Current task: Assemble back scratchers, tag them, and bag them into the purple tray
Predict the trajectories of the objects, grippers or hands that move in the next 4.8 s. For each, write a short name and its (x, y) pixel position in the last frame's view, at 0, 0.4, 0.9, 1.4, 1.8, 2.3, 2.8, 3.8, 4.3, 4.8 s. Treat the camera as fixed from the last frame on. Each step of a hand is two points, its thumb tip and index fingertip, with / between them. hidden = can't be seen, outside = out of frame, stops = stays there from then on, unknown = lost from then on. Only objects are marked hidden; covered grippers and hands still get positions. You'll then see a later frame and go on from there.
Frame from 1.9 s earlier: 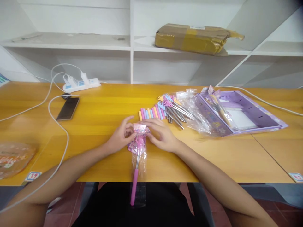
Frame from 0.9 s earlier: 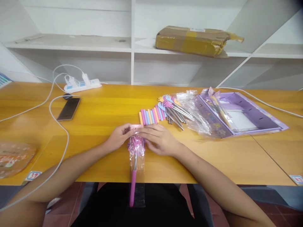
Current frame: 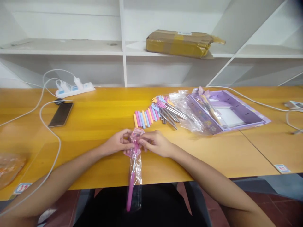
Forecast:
bagged pink back scratcher: (134, 169) (135, 160) (139, 135) (204, 91) (209, 104) (205, 104) (211, 111) stops
yellow handle grip: (135, 120) (135, 120) (135, 120) (135, 120) (135, 120) (135, 120) (132, 124) (127, 128) (128, 128) (130, 131)
telescopic rod with yellow claw: (162, 107) (162, 107) (162, 107) (162, 107) (162, 107) (162, 107) (162, 107) (162, 112) (174, 99) (164, 121)
left hand: (135, 145)/(137, 136) (132, 138)/(131, 130) (124, 126)/(122, 123) (127, 131)/(128, 127) (128, 134)/(129, 131) (132, 136)/(140, 126) (130, 131)/(133, 129) (127, 131)/(129, 129) (126, 130)/(128, 129) (130, 134)/(132, 131)
right hand: (140, 142)/(140, 146) (141, 140)/(145, 144) (144, 144)/(141, 137) (204, 101)/(205, 96) (210, 108)/(210, 102) (206, 107)/(203, 104) (172, 109)/(171, 110) (162, 114)/(171, 121) (171, 105)/(170, 115) (160, 116)/(155, 122)

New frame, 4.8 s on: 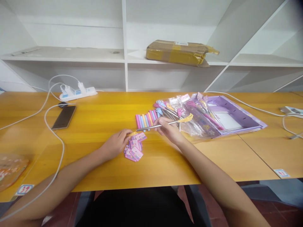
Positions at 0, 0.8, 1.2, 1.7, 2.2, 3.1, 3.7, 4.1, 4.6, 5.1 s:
yellow handle grip: (131, 134) (132, 138) (132, 138) (128, 135) (127, 134) (131, 138) (129, 139) (127, 137) (128, 138) (123, 138)
telescopic rod with yellow claw: (163, 125) (165, 129) (166, 130) (159, 124) (153, 124) (150, 128) (145, 131) (141, 132) (140, 135) (138, 134)
left hand: (131, 136)/(132, 134) (131, 142)/(139, 136) (130, 142)/(140, 135) (129, 135)/(133, 135) (129, 136)/(130, 137) (132, 138)/(133, 142) (133, 139)/(131, 145) (127, 139)/(125, 140) (128, 142)/(125, 143) (127, 140)/(125, 141)
right hand: (159, 120)/(155, 126) (157, 124)/(154, 132) (157, 125)/(153, 133) (165, 116)/(157, 122) (175, 109)/(166, 117) (158, 120)/(151, 127) (151, 124)/(144, 129) (151, 126)/(151, 129) (150, 128)/(151, 133) (146, 129)/(146, 131)

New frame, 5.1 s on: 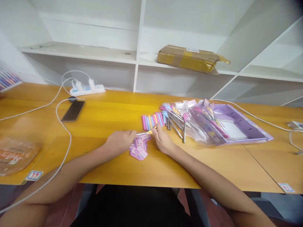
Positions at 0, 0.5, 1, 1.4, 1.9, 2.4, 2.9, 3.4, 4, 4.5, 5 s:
yellow handle grip: (130, 136) (125, 135) (96, 130) (102, 135) (118, 136) (134, 136) (122, 129) (111, 117) (110, 117) (130, 122) (131, 128)
telescopic rod with yellow claw: (146, 133) (147, 138) (168, 140) (166, 138) (164, 126) (149, 136) (148, 131) (189, 131) (179, 119) (148, 123) (145, 129)
left hand: (133, 138)/(130, 139) (135, 139)/(135, 138) (101, 132)/(103, 131) (100, 137)/(101, 135) unknown
right hand: (153, 129)/(153, 132) (162, 136)/(156, 133) (239, 152)/(229, 144) (227, 143)/(229, 141) (206, 128)/(207, 130) (162, 137)/(163, 138) (178, 134)/(170, 132) (272, 148)/(265, 140) (256, 126)/(250, 127) (165, 129)/(164, 130) (159, 130)/(155, 131)

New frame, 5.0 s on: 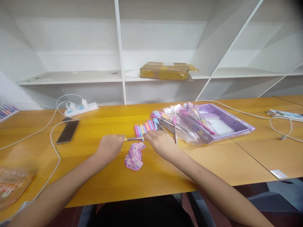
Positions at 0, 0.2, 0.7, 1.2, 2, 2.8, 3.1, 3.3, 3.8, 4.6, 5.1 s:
yellow handle grip: (125, 139) (92, 127) (95, 139) (104, 145) (122, 145) (125, 148) (126, 147) (124, 147) (124, 148) (125, 143) (132, 150)
telescopic rod with yellow claw: (138, 139) (144, 124) (160, 134) (163, 130) (135, 138) (138, 142) (138, 142) (136, 140) (137, 142) (134, 133) (137, 138)
clear plastic bag: hidden hidden hidden hidden hidden (185, 126) (185, 123) (184, 114) (187, 115) (169, 131) (137, 158)
left hand: (118, 140)/(119, 143) (91, 129)/(90, 132) (93, 139)/(91, 144) (104, 147)/(106, 145) (124, 145)/(125, 144) (127, 149)/(128, 147) (127, 148)/(127, 146) (127, 147)/(127, 144) (127, 149)/(128, 146) (126, 146)/(130, 147) (140, 162)/(141, 162)
right hand: (150, 138)/(147, 139) (193, 125)/(184, 123) (225, 135)/(220, 131) (216, 124)/(213, 124) (184, 123)/(191, 119) (182, 125)/(186, 125) (185, 122)/(186, 124) (189, 115)/(188, 114) (190, 118)/(189, 115) (170, 118)/(169, 119) (142, 152)/(134, 149)

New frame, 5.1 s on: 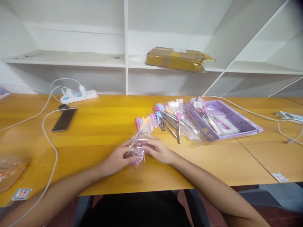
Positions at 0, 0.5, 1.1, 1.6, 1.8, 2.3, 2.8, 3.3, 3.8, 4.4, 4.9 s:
yellow handle grip: (132, 144) (134, 154) (160, 154) hidden hidden hidden hidden (159, 157) hidden hidden hidden
telescopic rod with yellow claw: (139, 132) (144, 139) (145, 137) (140, 142) (140, 143) (140, 143) (142, 141) (148, 135) (160, 126) (146, 145) (144, 140)
clear plastic bag: (137, 153) (140, 166) (116, 129) (112, 131) (111, 130) (112, 129) (111, 128) (121, 138) (110, 132) (118, 136) (113, 134)
left hand: (140, 158)/(142, 157) (141, 171)/(141, 171) (113, 129)/(111, 130) (119, 133)/(118, 137) (121, 135)/(120, 135) (119, 134)/(117, 135) (116, 131)/(114, 133) (127, 147)/(121, 146) (111, 132)/(110, 129) (125, 138)/(128, 137) (122, 135)/(125, 135)
right hand: (144, 147)/(135, 144) (140, 145)/(137, 147) (147, 138)/(146, 144) (144, 143)/(146, 152) (144, 144)/(147, 153) (144, 143)/(144, 150) (146, 140)/(143, 148) (143, 146)/(141, 144) (150, 131)/(149, 133) (144, 147)/(142, 147) (144, 142)/(148, 149)

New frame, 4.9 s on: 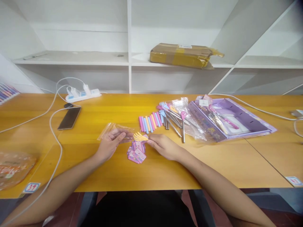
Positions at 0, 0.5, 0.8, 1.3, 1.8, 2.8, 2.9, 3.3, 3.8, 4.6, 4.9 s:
yellow handle grip: hidden hidden (145, 134) (137, 142) (128, 144) (133, 143) (133, 142) (135, 146) (139, 166) (132, 194) (132, 195)
telescopic rod with yellow claw: (147, 139) (141, 146) (129, 129) (117, 140) (103, 138) (120, 127) (119, 126) (121, 127) (141, 139) (130, 164) (130, 165)
clear plastic bag: (116, 132) (118, 142) (111, 126) (103, 137) (104, 138) (120, 127) (119, 127) (121, 129) (141, 147) (132, 171) (132, 172)
left hand: (125, 134)/(128, 133) (136, 148)/(136, 143) (117, 126)/(117, 126) (133, 142)/(133, 141) (136, 147)/(138, 143) (140, 153)/(139, 148) (141, 152)/(139, 149) (141, 155)/(142, 154) (139, 176)/(143, 176) (129, 135)/(127, 137) (128, 133)/(125, 140)
right hand: (147, 141)/(151, 148) (143, 147)/(143, 145) (149, 137)/(152, 142) (143, 145)/(143, 149) (141, 148)/(146, 143) (140, 149)/(141, 149) (140, 149)/(140, 148) (141, 151)/(144, 158) (143, 146)/(142, 148) (147, 142)/(143, 137) (145, 150)/(147, 142)

